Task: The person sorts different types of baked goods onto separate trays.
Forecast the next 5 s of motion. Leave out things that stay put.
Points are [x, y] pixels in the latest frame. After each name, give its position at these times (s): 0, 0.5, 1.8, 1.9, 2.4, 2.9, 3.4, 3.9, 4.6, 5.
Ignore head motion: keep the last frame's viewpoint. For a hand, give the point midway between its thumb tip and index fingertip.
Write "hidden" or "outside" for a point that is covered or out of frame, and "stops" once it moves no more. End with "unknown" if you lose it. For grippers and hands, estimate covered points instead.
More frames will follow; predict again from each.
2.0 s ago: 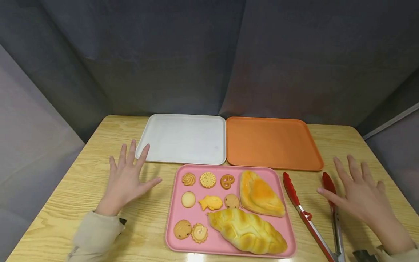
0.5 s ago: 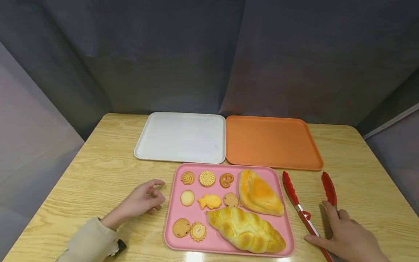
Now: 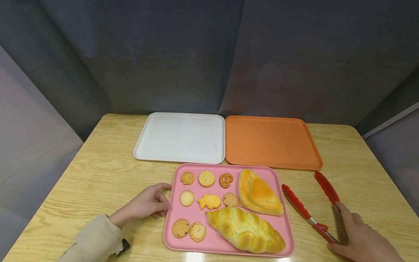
red and metal tongs: [327, 218] [330, 216] [318, 212] [313, 212] [299, 209] [292, 207] [290, 205] [290, 204] [289, 196] [284, 189]
triangular pastry: [258, 194] [258, 194] [258, 194] [258, 194] [258, 194] [258, 194] [259, 190] [259, 189] [258, 179] [253, 172]
right hand: [332, 221] [338, 224] [321, 220] [317, 220] [300, 212] [294, 210] [294, 207] [292, 204] [290, 195] [286, 188]

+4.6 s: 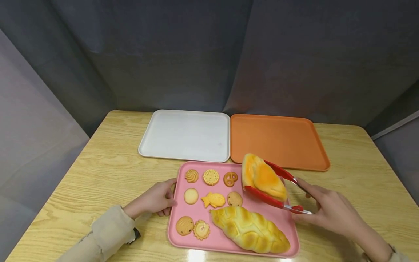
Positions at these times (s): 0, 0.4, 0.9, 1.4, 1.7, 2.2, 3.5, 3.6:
red and metal tongs: [295, 196] [290, 189] [282, 178] [272, 166] [266, 158] [256, 146] [228, 130] hidden
triangular pastry: [263, 178] [258, 172] [250, 161] [243, 151] [238, 143] [229, 134] [209, 121] hidden
right hand: [296, 196] [292, 189] [285, 178] [276, 167] [270, 159] [260, 147] [234, 131] unknown

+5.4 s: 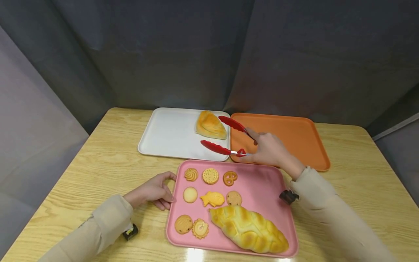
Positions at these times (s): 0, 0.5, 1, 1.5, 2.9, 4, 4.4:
red and metal tongs: [242, 143] [252, 156] [262, 169] [272, 180] [295, 229] stops
right hand: [246, 143] [257, 156] [267, 169] [277, 180] [293, 225] [296, 228] [296, 230]

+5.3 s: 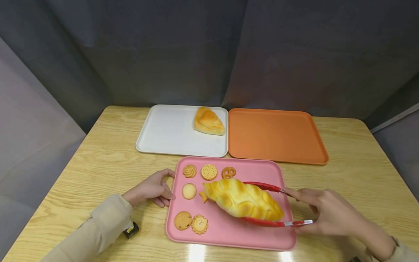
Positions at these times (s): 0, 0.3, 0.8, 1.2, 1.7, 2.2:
red and metal tongs: [289, 208] [285, 201] [280, 189] [271, 176] [259, 163] hidden
long braided bread: [243, 200] [240, 193] [235, 181] [228, 166] [218, 153] hidden
right hand: [291, 209] [288, 203] [282, 191] [274, 177] [264, 165] unknown

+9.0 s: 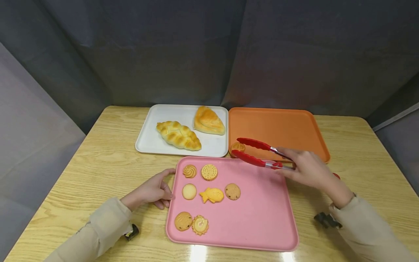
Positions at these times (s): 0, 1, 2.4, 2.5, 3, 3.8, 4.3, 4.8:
red and metal tongs: [273, 158] [273, 134] [264, 126] [265, 126] [270, 127] [277, 146] [281, 158] [280, 177]
pretzel-shaped cookie: [238, 148] [244, 120] [241, 116] stops
right hand: [279, 161] [278, 137] [269, 130] [270, 130] [275, 130] [283, 149] [288, 161] [286, 179]

